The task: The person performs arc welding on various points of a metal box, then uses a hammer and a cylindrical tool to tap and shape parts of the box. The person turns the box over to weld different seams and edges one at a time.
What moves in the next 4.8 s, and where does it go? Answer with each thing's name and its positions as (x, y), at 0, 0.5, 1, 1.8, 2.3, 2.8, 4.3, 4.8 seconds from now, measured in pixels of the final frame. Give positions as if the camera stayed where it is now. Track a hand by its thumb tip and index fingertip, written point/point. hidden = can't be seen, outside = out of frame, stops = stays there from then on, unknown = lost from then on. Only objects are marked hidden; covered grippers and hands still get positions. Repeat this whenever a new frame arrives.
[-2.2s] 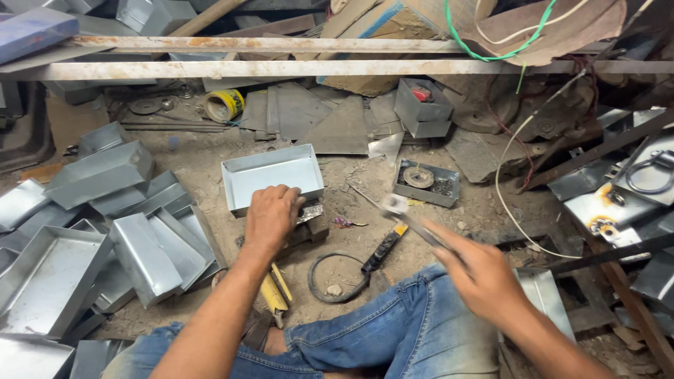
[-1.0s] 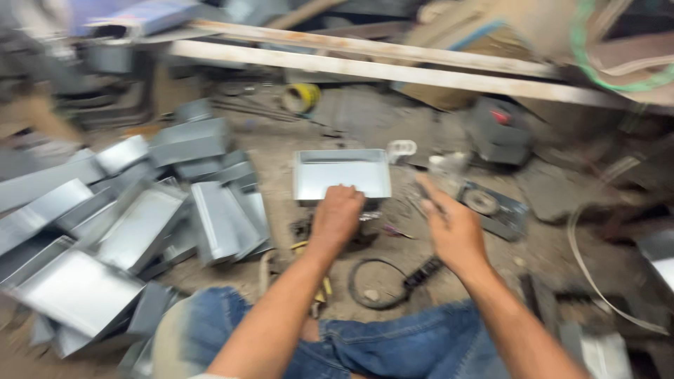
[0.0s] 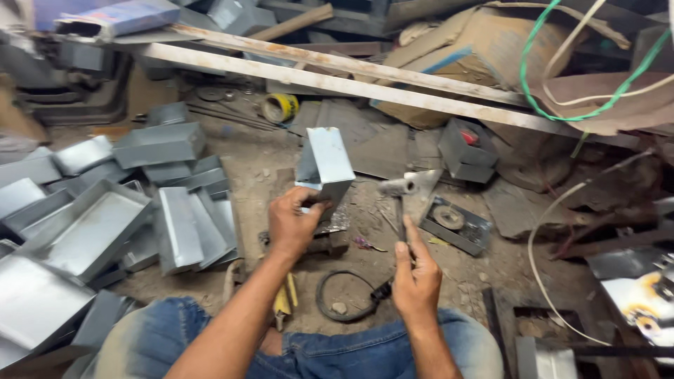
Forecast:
galvanized sheet metal box: (324, 168) (324, 168) (323, 170) (318, 169) (321, 168) (323, 170) (321, 171) (303, 183)
hammer with cylindrical head: (408, 224) (351, 201) (350, 203) (352, 200) (347, 201) (386, 211) (389, 216) (408, 243)
left hand: (326, 204)/(323, 197) (321, 210)/(319, 202) (321, 208)/(319, 202) (323, 209)/(318, 202) (322, 209)/(322, 200) (326, 206)/(322, 201) (323, 210)/(320, 204) (310, 207)/(312, 207)
right hand: (398, 246)/(409, 219) (364, 231)/(357, 193) (365, 229)/(358, 189) (370, 239)/(354, 194) (360, 237)/(348, 196) (384, 244)/(394, 211) (388, 245)/(398, 213) (402, 260)/(413, 234)

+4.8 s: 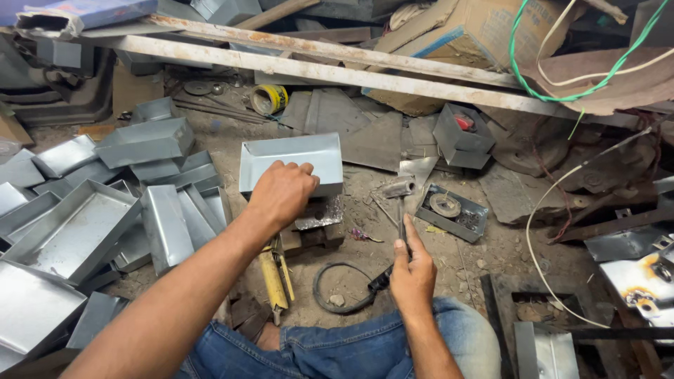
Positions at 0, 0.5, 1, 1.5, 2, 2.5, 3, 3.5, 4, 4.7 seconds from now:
galvanized sheet metal box: (292, 164) (292, 165) (288, 160) (289, 169) (299, 176) (308, 171) (310, 162) (299, 150) (298, 158) (298, 158)
hammer with cylindrical head: (402, 223) (355, 190) (365, 176) (462, 233) hidden hidden hidden hidden hidden hidden
yellow and black welding electrode holder: (383, 278) (383, 278) (383, 278) (383, 278) (383, 278) (383, 278) (383, 278) (400, 247) (444, 228) (460, 244)
left hand: (301, 190)/(303, 189) (301, 194)/(309, 191) (298, 190)/(306, 189) (292, 188)/(303, 186) (314, 163)/(322, 163) (320, 183)/(321, 150) (309, 174)/(323, 139) (307, 179)/(324, 131) (362, 263)/(360, 230) (391, 266)/(399, 265)
right hand: (397, 240)/(407, 213) (374, 214)/(359, 186) (379, 204)/(366, 172) (466, 257)/(468, 237) (508, 374)/(514, 362) (499, 360)/(506, 352) (447, 220)/(443, 228) (395, 249)/(392, 255) (407, 240)/(406, 238) (402, 254)/(421, 247)

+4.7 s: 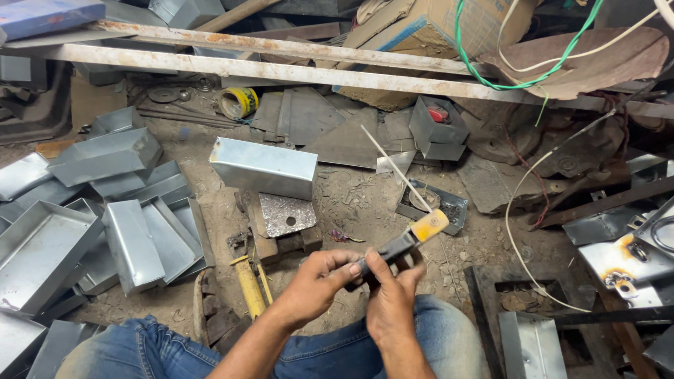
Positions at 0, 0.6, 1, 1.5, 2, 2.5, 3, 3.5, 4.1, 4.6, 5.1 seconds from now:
yellow and black welding electrode holder: (398, 246) (402, 262) (388, 260) (379, 258) (381, 259) (379, 257) (379, 258) (391, 258) (385, 263) stops
left hand: (363, 270)/(372, 268) (250, 176)/(254, 161) (247, 186)/(256, 165) (240, 191)/(250, 164) (246, 196)/(253, 161) (246, 195)/(253, 162) (242, 195)/(252, 162) (240, 198)/(252, 162) (278, 227)/(270, 185) (340, 315)/(339, 293) (338, 319)/(339, 300)
right hand: (374, 257)/(396, 248) (374, 268)/(391, 260) (360, 265)/(373, 264) (354, 268)/(368, 258) (351, 264)/(363, 265) (350, 264)/(362, 264) (349, 263)/(362, 266) (361, 264)/(375, 260) (356, 268)/(368, 269) (355, 270)/(365, 272) (354, 272)/(365, 275)

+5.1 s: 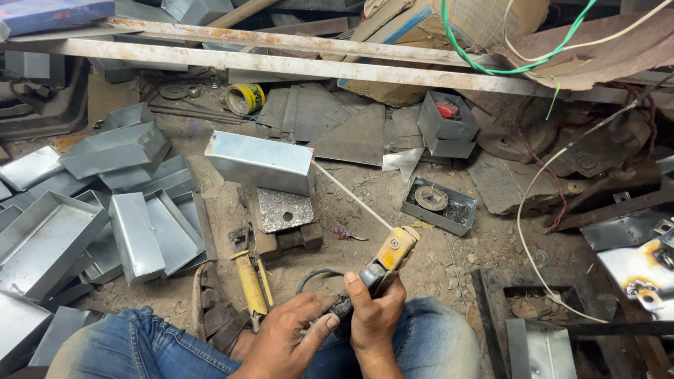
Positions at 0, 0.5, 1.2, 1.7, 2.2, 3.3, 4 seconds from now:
left hand: (333, 323)/(335, 303) (330, 321)/(332, 302) (320, 310)/(322, 290) (258, 208)/(244, 161) (249, 196)/(246, 163) (244, 201)/(243, 184) (245, 200)/(243, 189)
right hand: (351, 275)/(363, 278) (349, 275)/(361, 274) (349, 274)/(361, 276) (351, 273)/(365, 277) (348, 289)/(368, 291) (341, 287)/(359, 284) (341, 287)/(359, 284)

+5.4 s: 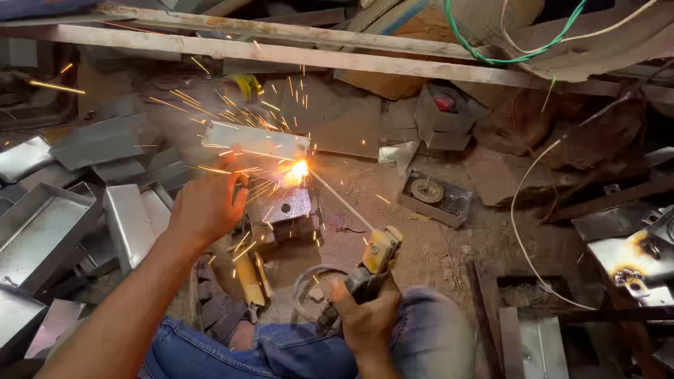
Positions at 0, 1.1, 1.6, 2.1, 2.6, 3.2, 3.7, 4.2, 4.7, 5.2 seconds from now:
galvanized sheet metal box: (256, 154) (256, 154) (256, 154) (256, 154) (256, 154) (256, 154) (272, 161) (287, 194) (301, 238) (307, 245)
yellow and black welding electrode holder: (368, 274) (381, 274) (380, 275) (398, 277) (397, 269) (382, 264) (386, 251) (388, 249) (390, 247) (393, 245)
left hand: (245, 186)/(241, 177) (274, 368)/(265, 350) (274, 365)/(265, 346) (273, 363)/(267, 344) (274, 365)/(265, 346) (268, 282)/(263, 272) (250, 170)/(270, 133) (253, 214)/(246, 171) (261, 256)/(262, 211) (265, 264)/(265, 216)
right hand: (337, 284)/(355, 275) (350, 281)/(368, 281) (348, 282)/(365, 281) (364, 280)/(382, 274) (368, 272)/(381, 275) (355, 263)/(375, 266) (360, 245)/(379, 250) (365, 244)/(380, 249) (369, 243)/(380, 253) (375, 243)/(382, 251)

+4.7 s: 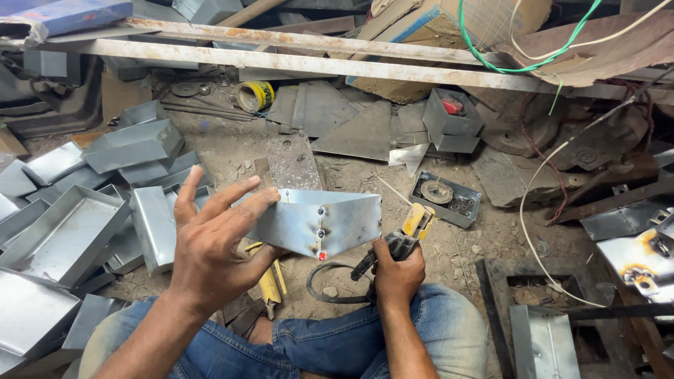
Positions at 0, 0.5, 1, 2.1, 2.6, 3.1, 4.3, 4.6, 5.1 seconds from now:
galvanized sheet metal box: (314, 222) (320, 227) (317, 233) (251, 229) (225, 220) (200, 218) (149, 220) outside outside
left hand: (276, 243)/(278, 200) (280, 250)/(280, 204) (279, 258)/(277, 211) (240, 276)/(228, 243) (196, 257)/(216, 241) (180, 251)/(218, 224) (121, 264)/(160, 237) outside/(19, 318) outside

